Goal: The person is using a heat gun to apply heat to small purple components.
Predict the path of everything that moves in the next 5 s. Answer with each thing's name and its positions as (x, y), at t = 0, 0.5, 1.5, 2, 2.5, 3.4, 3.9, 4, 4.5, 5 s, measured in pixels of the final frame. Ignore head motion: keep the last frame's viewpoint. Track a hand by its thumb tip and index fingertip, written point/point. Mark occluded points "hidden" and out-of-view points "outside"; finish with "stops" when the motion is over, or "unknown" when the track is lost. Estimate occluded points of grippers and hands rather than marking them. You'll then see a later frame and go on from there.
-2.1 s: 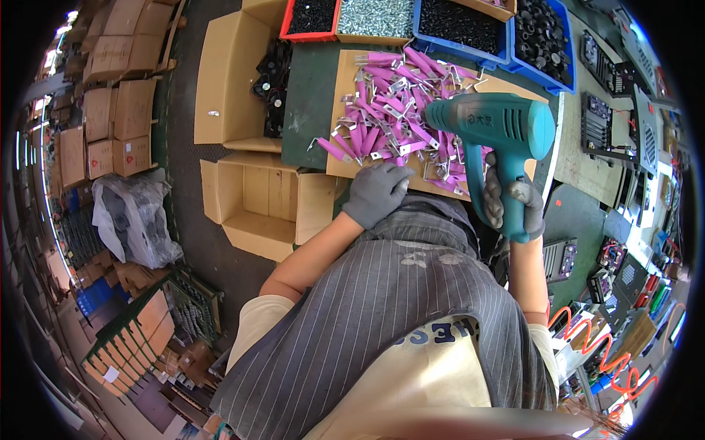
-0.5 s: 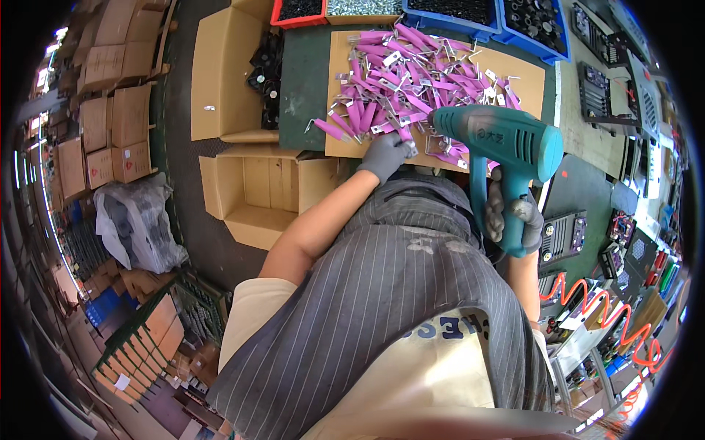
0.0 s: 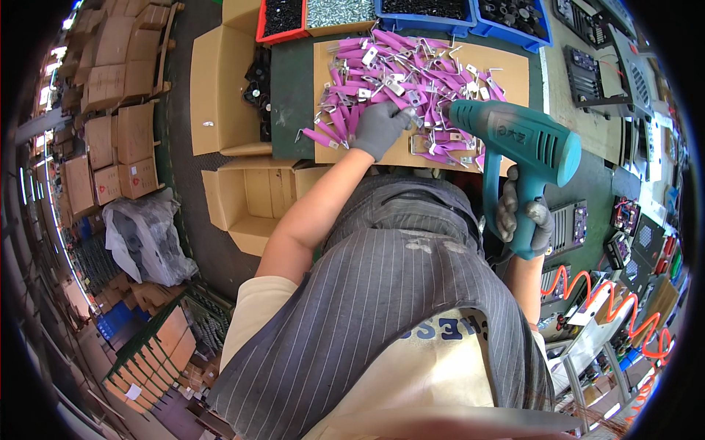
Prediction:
teal heat gun: (524, 147) (543, 152) (521, 137) (515, 134) (520, 131) (501, 132) (496, 135) (493, 135) (465, 128) (448, 110)
purple-sleeved metal bracket: hidden hidden hidden hidden hidden (294, 110) (311, 90) (342, 88) hidden hidden
left hand: (415, 112)/(409, 117) (446, 98)/(427, 96) (397, 170)/(394, 167) (399, 169)/(396, 166) (408, 137)/(399, 125) (303, 114)/(294, 108) (318, 95)/(317, 91) (343, 94)/(342, 88) (326, 108)/(322, 94) (315, 135)/(313, 126)
right hand: (535, 207)/(516, 172) (552, 212)/(531, 175) (536, 192)/(511, 160) (526, 190)/(505, 158) (532, 190)/(510, 154) (522, 199)/(499, 161) (513, 205)/(495, 165) (509, 205)/(490, 164) (482, 190)/(460, 157) (464, 172)/(446, 140)

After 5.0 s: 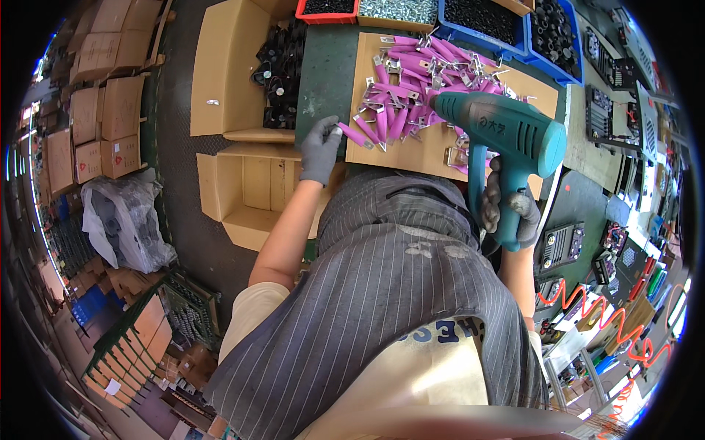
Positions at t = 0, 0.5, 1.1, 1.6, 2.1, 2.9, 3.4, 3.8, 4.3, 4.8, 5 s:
teal heat gun: (507, 136) (505, 147) (514, 159) (501, 158) (525, 138) (535, 147) (526, 136) (545, 144) (555, 155) (543, 151) (544, 155)
left hand: (340, 129)/(338, 119) (353, 138)/(351, 128) (359, 138)/(358, 129) unknown
right hand: (519, 198)/(495, 161) (517, 209)/(495, 172) (517, 220)/(500, 182) (508, 220)/(491, 183) (525, 198)/(509, 157) (534, 206)/(518, 165) (532, 199)/(509, 158) (547, 206)/(528, 166) (553, 218)/(538, 176) (548, 216)/(531, 176) (548, 222)/(533, 177)

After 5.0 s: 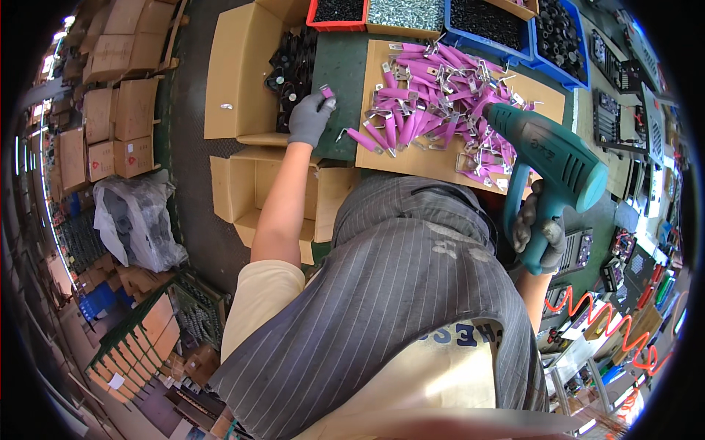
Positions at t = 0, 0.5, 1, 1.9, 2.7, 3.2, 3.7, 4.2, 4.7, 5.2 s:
teal heat gun: (549, 159) (553, 152) (552, 154) (552, 175) (558, 177) (554, 173) (547, 174) (549, 175) (544, 176) (544, 169)
purple-sleeved metal bracket: (326, 95) (333, 94) (337, 87) (365, 76) (353, 58) (332, 78) stops
left hand: (334, 100)/(331, 95) (347, 91)/(347, 85) (348, 89)/(343, 91) (356, 96)/(333, 72) (357, 71)/(356, 62) (339, 80)/(338, 73) (340, 86)/(338, 80) (340, 90)/(341, 83) stops
right hand: (553, 226)/(538, 181) (556, 219)/(543, 174) (551, 221)/(541, 178) (548, 237)/(536, 195) (552, 241)/(543, 199) (549, 237)/(540, 196) (540, 237)/(533, 197) (541, 237)/(534, 198) (538, 237)/(529, 199) (539, 229)/(527, 187)

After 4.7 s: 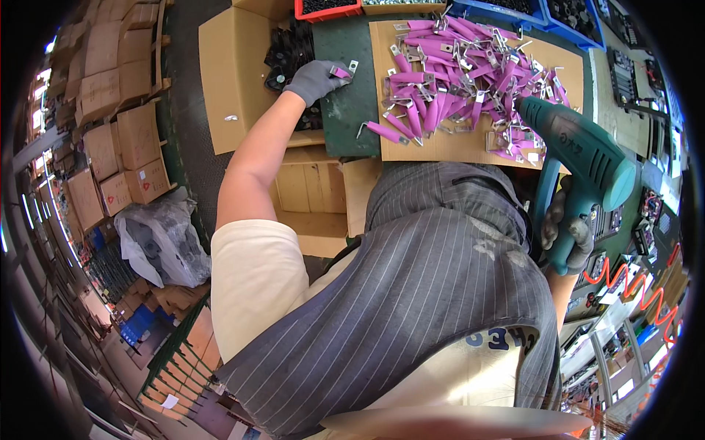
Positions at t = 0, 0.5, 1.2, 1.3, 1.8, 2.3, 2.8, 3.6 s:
teal heat gun: (579, 155) (580, 149) (567, 129) (571, 136) (582, 155) (588, 161) (574, 146) (522, 135)
purple-sleeved metal bracket: (339, 73) (336, 70) (333, 67) (336, 53) (428, 73) hidden hidden hidden
left hand: (348, 83)/(348, 76) (348, 80)/(347, 71) (350, 69)/(348, 66) (354, 57)/(362, 59) (440, 87)/(444, 101) (482, 101)/(463, 104) (383, 71)/(373, 58) (385, 126)/(374, 109)
right hand: (579, 223)/(566, 178) (580, 215)/(563, 167) (577, 202)/(555, 154) (576, 209)/(555, 160) (583, 231)/(565, 177) (586, 240)/(568, 186) (581, 213)/(558, 166) (543, 203)/(515, 160)

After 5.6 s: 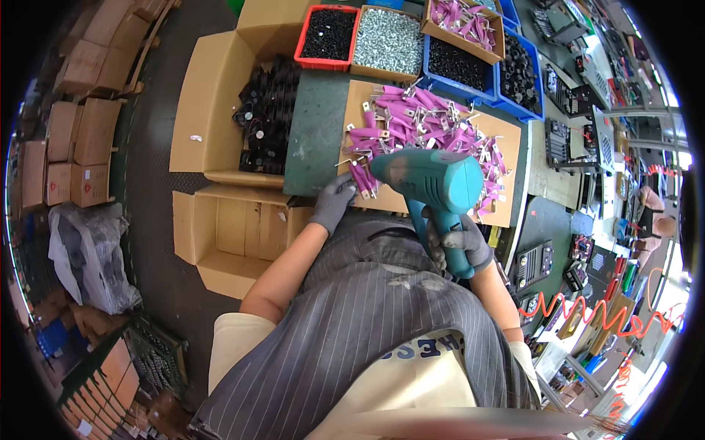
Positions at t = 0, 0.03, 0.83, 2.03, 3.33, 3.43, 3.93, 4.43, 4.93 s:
teal heat gun: (434, 189) (433, 189) (429, 187) (438, 182) (456, 167) (451, 161) (421, 151) (414, 145) (408, 132)
left hand: (355, 187)/(356, 175) (356, 186)/(357, 174) (353, 200)/(356, 188) (355, 226)/(357, 215) (359, 225)/(359, 215) (358, 225)/(359, 215) (354, 221)/(355, 211) (352, 215)/(355, 209) (348, 213)/(352, 208)
right hand: (453, 241)/(428, 213) (452, 240)/(428, 212) (451, 241)/(428, 213) (466, 231)/(441, 201) (479, 224)/(453, 189) (477, 218)/(450, 182) (451, 202)/(425, 173) (444, 196)/(420, 173) (439, 180)/(415, 155)

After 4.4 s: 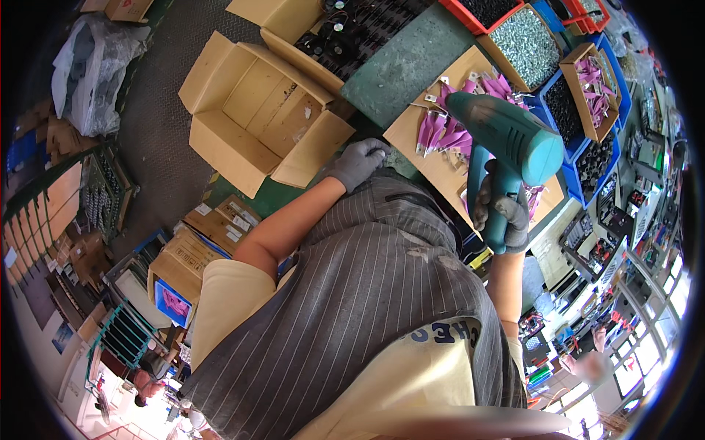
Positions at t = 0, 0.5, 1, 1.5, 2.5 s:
teal heat gun: (506, 142) (509, 128) (520, 148) (519, 177) (504, 150)
small bunch of purple-sleeved brackets: (430, 130) (430, 130) (430, 130) (432, 127) (400, 93)
left hand: (383, 154)/(388, 151) (383, 150)/(388, 149) (385, 147)/(387, 143) (436, 144)/(418, 125) (391, 83)/(387, 72)
right hand: (504, 203)/(488, 166) (511, 187)/(495, 149) (519, 210)/(506, 169) (512, 238)/(502, 196) (501, 207)/(486, 168)

